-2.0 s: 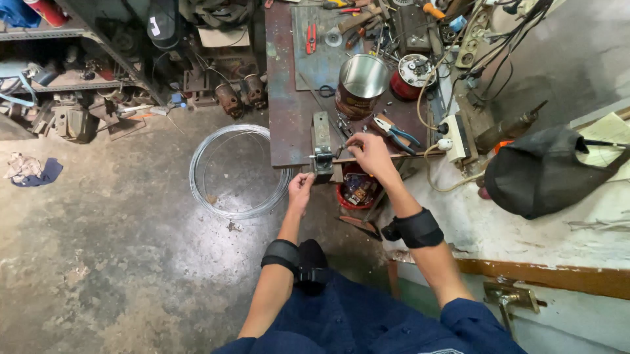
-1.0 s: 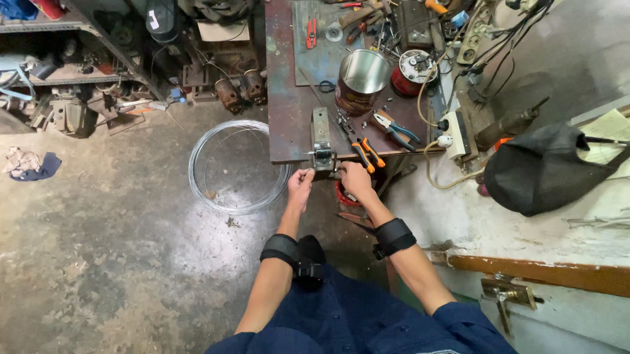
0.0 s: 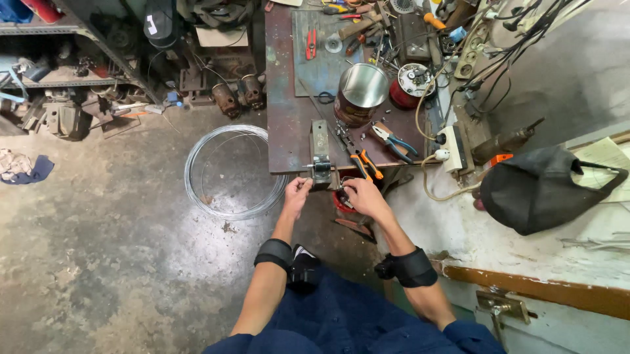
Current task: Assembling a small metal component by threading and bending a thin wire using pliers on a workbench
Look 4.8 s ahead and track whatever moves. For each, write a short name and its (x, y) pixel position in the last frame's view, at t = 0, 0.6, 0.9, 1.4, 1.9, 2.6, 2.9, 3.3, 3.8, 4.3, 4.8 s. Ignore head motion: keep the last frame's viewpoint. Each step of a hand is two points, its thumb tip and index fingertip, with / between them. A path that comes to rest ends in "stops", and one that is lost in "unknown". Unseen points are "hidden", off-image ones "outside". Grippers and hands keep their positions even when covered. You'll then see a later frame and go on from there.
thin silver wire strand: (298, 211) (297, 202) (304, 202) (304, 191) (299, 187) (292, 192) hidden hidden hidden (298, 189) (302, 194)
metal crank handle of the bending jig: (338, 180) (339, 175) (340, 176) (340, 175) (336, 172) (334, 145) (337, 153) (340, 166) (334, 171) (335, 147) (340, 174)
left hand: (311, 180)/(310, 183) (311, 178)/(311, 181) (312, 174)/(312, 169) (313, 162)/(314, 160) (314, 161)/(314, 157) (312, 164)/(312, 158) (311, 163)/(311, 157) (313, 160)/(312, 156) (311, 160)/(312, 159) (311, 161)/(312, 162) (299, 163)/(299, 165)
right hand: (345, 188)/(343, 185) (348, 184)/(345, 180) (347, 186)/(345, 182) (346, 185)/(345, 182) (342, 184)/(340, 184) (339, 134)/(339, 130) (346, 150)/(346, 144) (348, 168)/(347, 167) (338, 180)/(339, 180) (340, 135)/(340, 131) (347, 188)/(349, 184)

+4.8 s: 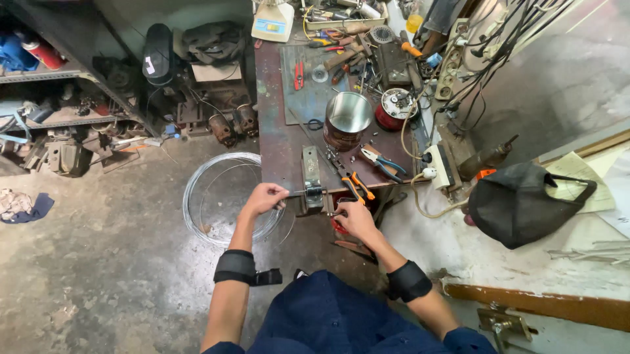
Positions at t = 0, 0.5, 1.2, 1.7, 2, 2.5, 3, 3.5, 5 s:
orange and black handled cutting pliers: (346, 176) (346, 176) (346, 176) (347, 177) (347, 173) (347, 179) (344, 191) (339, 189) (336, 190)
thin silver wire strand: (292, 224) (247, 199) (267, 192) (269, 195) (269, 197) (269, 201) stops
left hand: (288, 193)/(288, 196) (290, 171)/(289, 163) (323, 162)/(323, 159) (323, 161)/(323, 158) (321, 162)/(320, 159) (321, 163)/(318, 161) stops
right hand: (336, 217)/(337, 212) (332, 207)/(331, 205) (337, 212)/(332, 202) (356, 196)/(355, 183) (354, 190)/(358, 179) (361, 191)/(357, 188) (362, 205)/(354, 197) (357, 199)/(349, 193) (335, 208)/(334, 203)

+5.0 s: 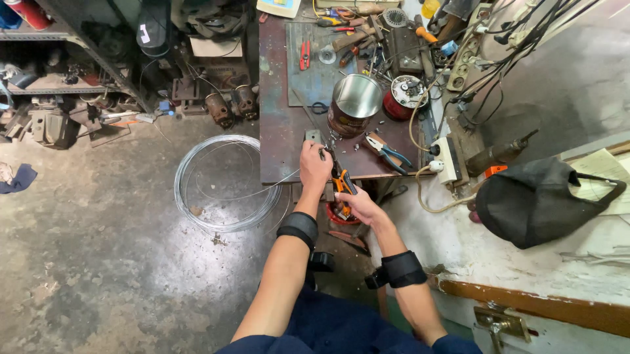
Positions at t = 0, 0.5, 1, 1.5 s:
orange and black handled cutting pliers: (340, 176) (342, 172) (358, 169) (352, 166)
right hand: (337, 194)/(337, 189) (346, 192)/(350, 180) (355, 180)/(375, 171) (353, 176)/(368, 163)

